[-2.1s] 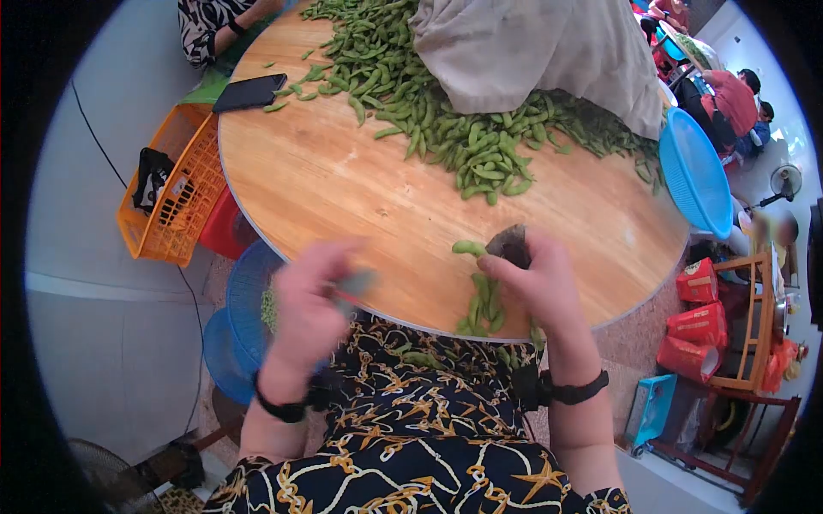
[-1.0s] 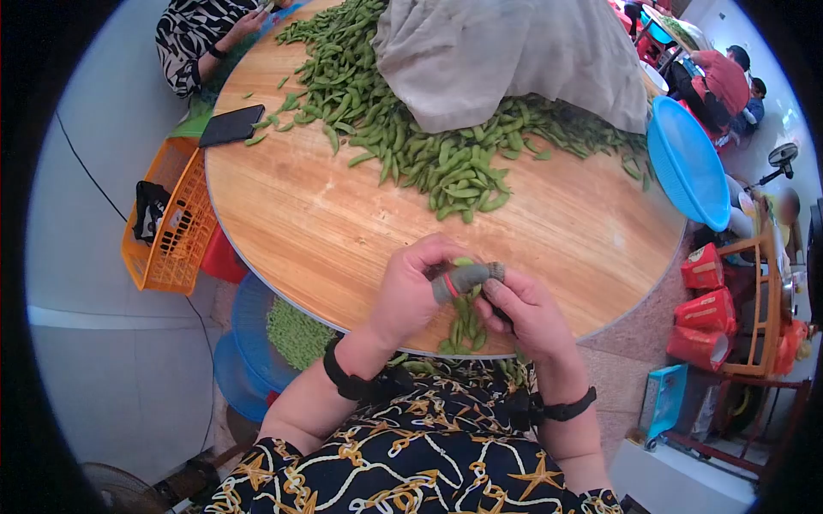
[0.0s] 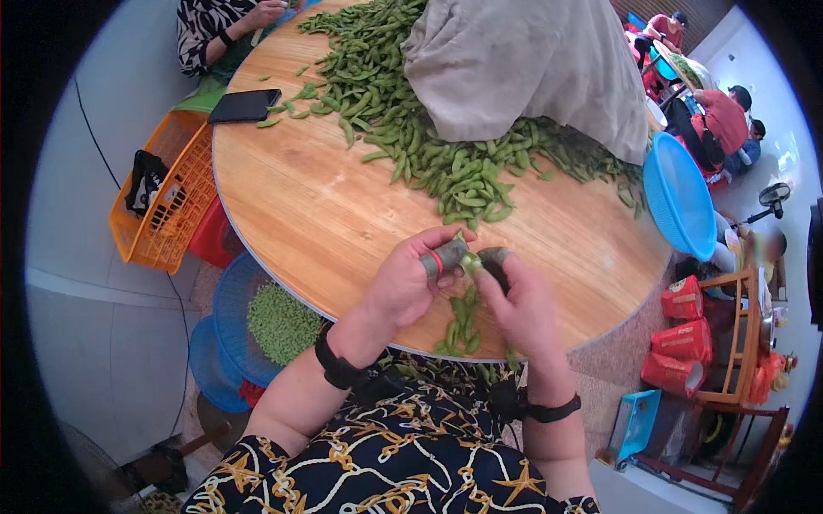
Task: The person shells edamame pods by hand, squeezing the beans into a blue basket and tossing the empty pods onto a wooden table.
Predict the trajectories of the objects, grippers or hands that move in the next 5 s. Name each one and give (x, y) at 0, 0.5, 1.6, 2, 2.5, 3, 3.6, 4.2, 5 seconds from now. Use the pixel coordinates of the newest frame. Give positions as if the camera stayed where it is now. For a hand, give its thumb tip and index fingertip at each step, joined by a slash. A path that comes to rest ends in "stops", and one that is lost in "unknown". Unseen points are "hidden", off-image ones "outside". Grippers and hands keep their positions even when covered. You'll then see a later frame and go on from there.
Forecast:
left hand: (454, 254)/(467, 235) (438, 255)/(449, 227) (428, 253)/(443, 238) (480, 283)/(497, 258) (484, 270)/(486, 258) (470, 268)/(470, 258) (486, 276)/(483, 271) (458, 269)/(468, 245) (468, 276)/(480, 252)
right hand: (481, 271)/(481, 276) (452, 265)/(457, 266) (516, 197)/(526, 197) (513, 256)/(522, 259) (499, 282)/(482, 274) (492, 290)/(482, 307) (484, 285)/(475, 294) (498, 268)/(489, 274) (496, 254)/(494, 257)

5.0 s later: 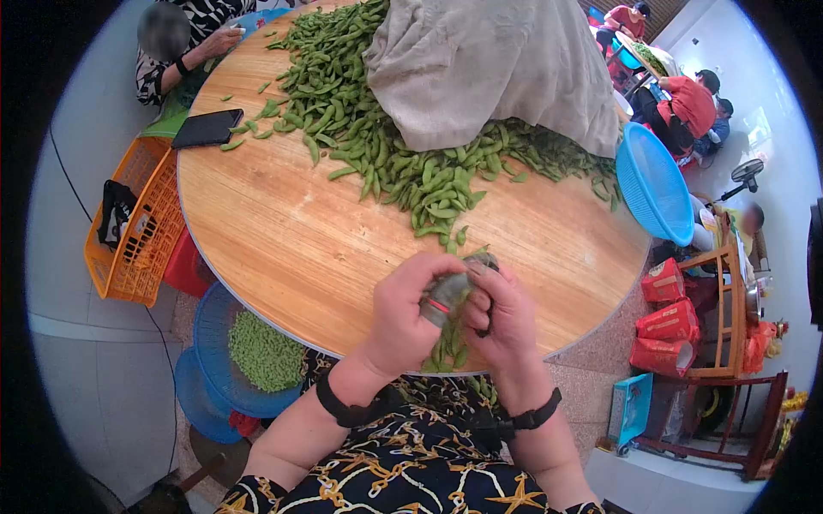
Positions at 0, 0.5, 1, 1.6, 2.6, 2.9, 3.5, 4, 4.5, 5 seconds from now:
green edamame pod: hidden (453, 237) (469, 281) (454, 296) (453, 303) (447, 296) (446, 303) (456, 287) hidden hidden
handful of shelled beans: hidden (400, 271) (410, 275) (422, 281) (418, 282) (417, 282) hidden hidden hidden (413, 271)
left hand: (450, 291)/(460, 266) (399, 246)/(407, 239) (461, 285)/(466, 272) (453, 282)/(455, 277) (449, 284)/(453, 288) (448, 280)/(447, 285) (449, 286)/(450, 271) (444, 283)/(455, 271) (458, 302)/(467, 298) (439, 273)/(440, 261)
right hand: (477, 266)/(475, 269) (455, 253)/(473, 253) (485, 278)/(476, 295) (464, 294)/(453, 313) (467, 297)/(456, 314) (464, 297)/(456, 317) (474, 278)/(456, 295) (475, 290)/(459, 309) (473, 302)/(455, 307) (465, 268)/(466, 285)

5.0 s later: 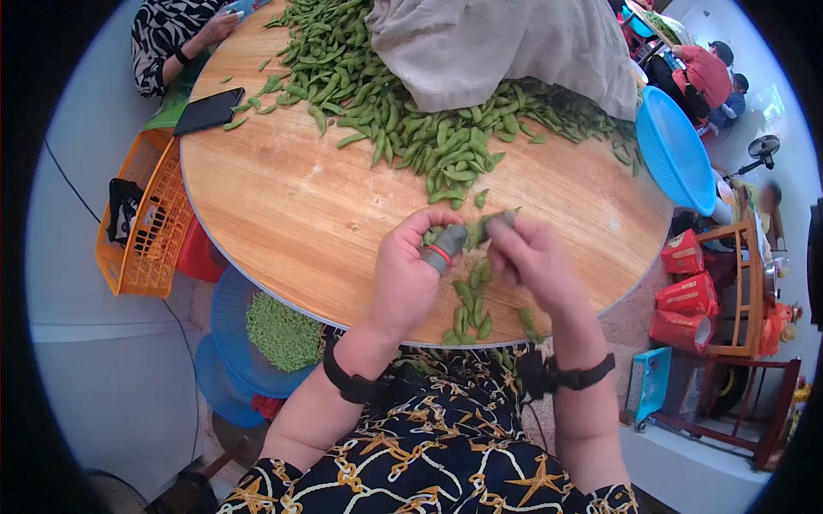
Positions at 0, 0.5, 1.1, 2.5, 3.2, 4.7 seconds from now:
short edamame pod: (481, 198) (494, 210) (477, 262) hidden hidden hidden
curved edamame pod: (499, 218) (499, 218) (499, 218) (474, 241) (479, 256) hidden
left hand: (458, 238)/(460, 225) (487, 269)/(491, 255) (473, 246)/(475, 249) (462, 242)/(469, 229) (477, 250)/(483, 234) (449, 238)/(452, 203)
right hand: (487, 232)/(488, 251) (501, 220)/(509, 215) (500, 268)/(491, 293) (503, 233)/(499, 242) (514, 253)/(504, 277) (463, 248)/(471, 250)

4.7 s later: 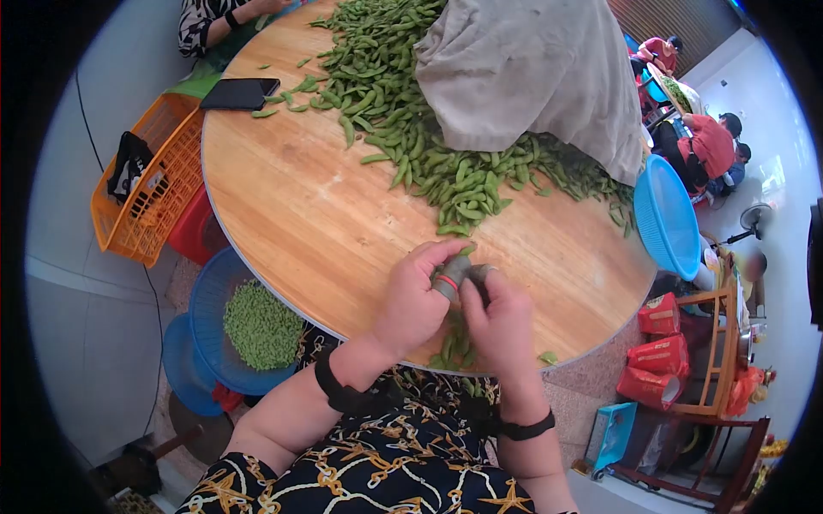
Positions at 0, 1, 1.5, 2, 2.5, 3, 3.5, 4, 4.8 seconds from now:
left hand: (454, 268)/(463, 238) (484, 295)/(496, 260) (491, 307)/(501, 286) (457, 267)/(463, 256) (460, 272)/(470, 248) (476, 281)/(479, 267) (421, 237)/(434, 225) (468, 276)/(484, 249) (467, 268)/(465, 260)
right hand: (466, 280)/(472, 283) (497, 288)/(492, 292) (513, 280)/(512, 289) (515, 263)/(512, 268) (501, 263)/(510, 265) (510, 282)/(495, 289) (483, 267)/(489, 260) (495, 257)/(512, 260) (497, 292)/(486, 311)

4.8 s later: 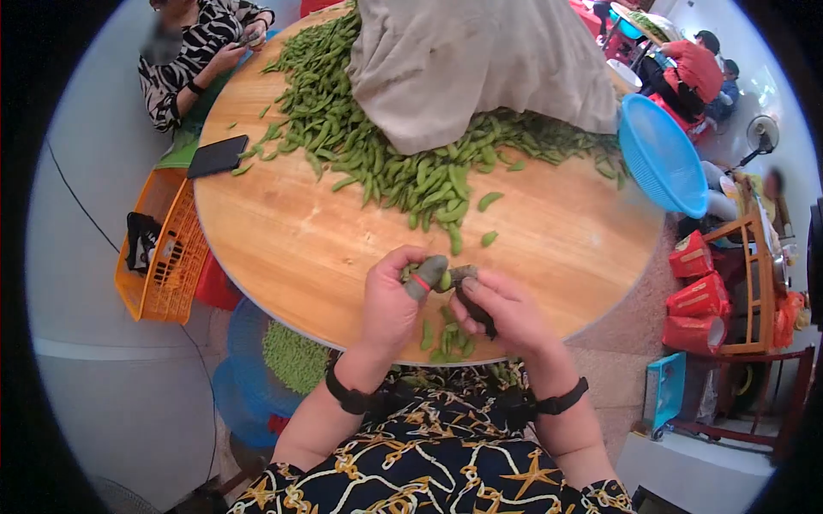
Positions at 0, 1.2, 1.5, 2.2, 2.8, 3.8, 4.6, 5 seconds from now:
short edamame pod: (489, 238) (489, 238) (489, 238) (489, 238) (489, 238) (453, 287) (451, 304) (453, 267)
handful of shelled beans: (409, 271) (427, 275) (441, 288) hidden hidden hidden hidden (408, 280)
left hand: (436, 266)/(434, 259) (455, 281)/(454, 253) (463, 294)/(461, 247) (471, 298)/(469, 285) (452, 337)/(456, 321) (436, 287)/(441, 275) (442, 302)/(443, 293) (435, 278)/(436, 266)
right hand: (467, 283)/(460, 304) (471, 279)/(464, 293) (469, 270)/(468, 273) (487, 266)/(486, 280) (512, 310)/(512, 312) (456, 283)/(460, 299) (461, 300)/(449, 312) (456, 280)/(451, 282)

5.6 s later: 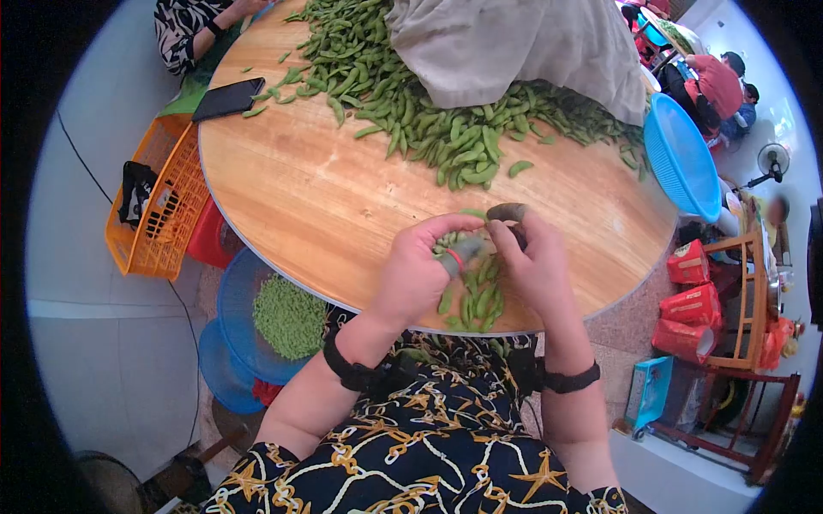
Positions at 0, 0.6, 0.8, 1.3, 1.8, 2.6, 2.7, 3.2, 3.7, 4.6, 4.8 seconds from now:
long edamame pod: (473, 213) (468, 223) (465, 269) (477, 233) (477, 233) (483, 239) (488, 250) (487, 267) (467, 258) hidden hidden
handful of shelled beans: (446, 242) (243, 284) hidden hidden hidden hidden hidden hidden hidden hidden hidden
left hand: (476, 240)/(485, 226) (236, 284)/(234, 266) (207, 280)/(202, 258) (477, 241)/(487, 235) (483, 232)/(485, 232) (489, 248)/(496, 208) (492, 242)/(488, 196) (494, 258)/(498, 236) (466, 232)/(468, 225) (494, 273)/(498, 256) (485, 281)/(495, 271)
right hand: (491, 230)/(499, 228) (485, 236)/(494, 228) (485, 285)/(494, 284) (507, 252)/(499, 274) (493, 245)/(489, 268) (498, 223)/(490, 230) (498, 230)/(491, 235) (510, 230)/(503, 237) (489, 216)/(488, 221) (514, 260)/(518, 269) (511, 259)/(518, 265)

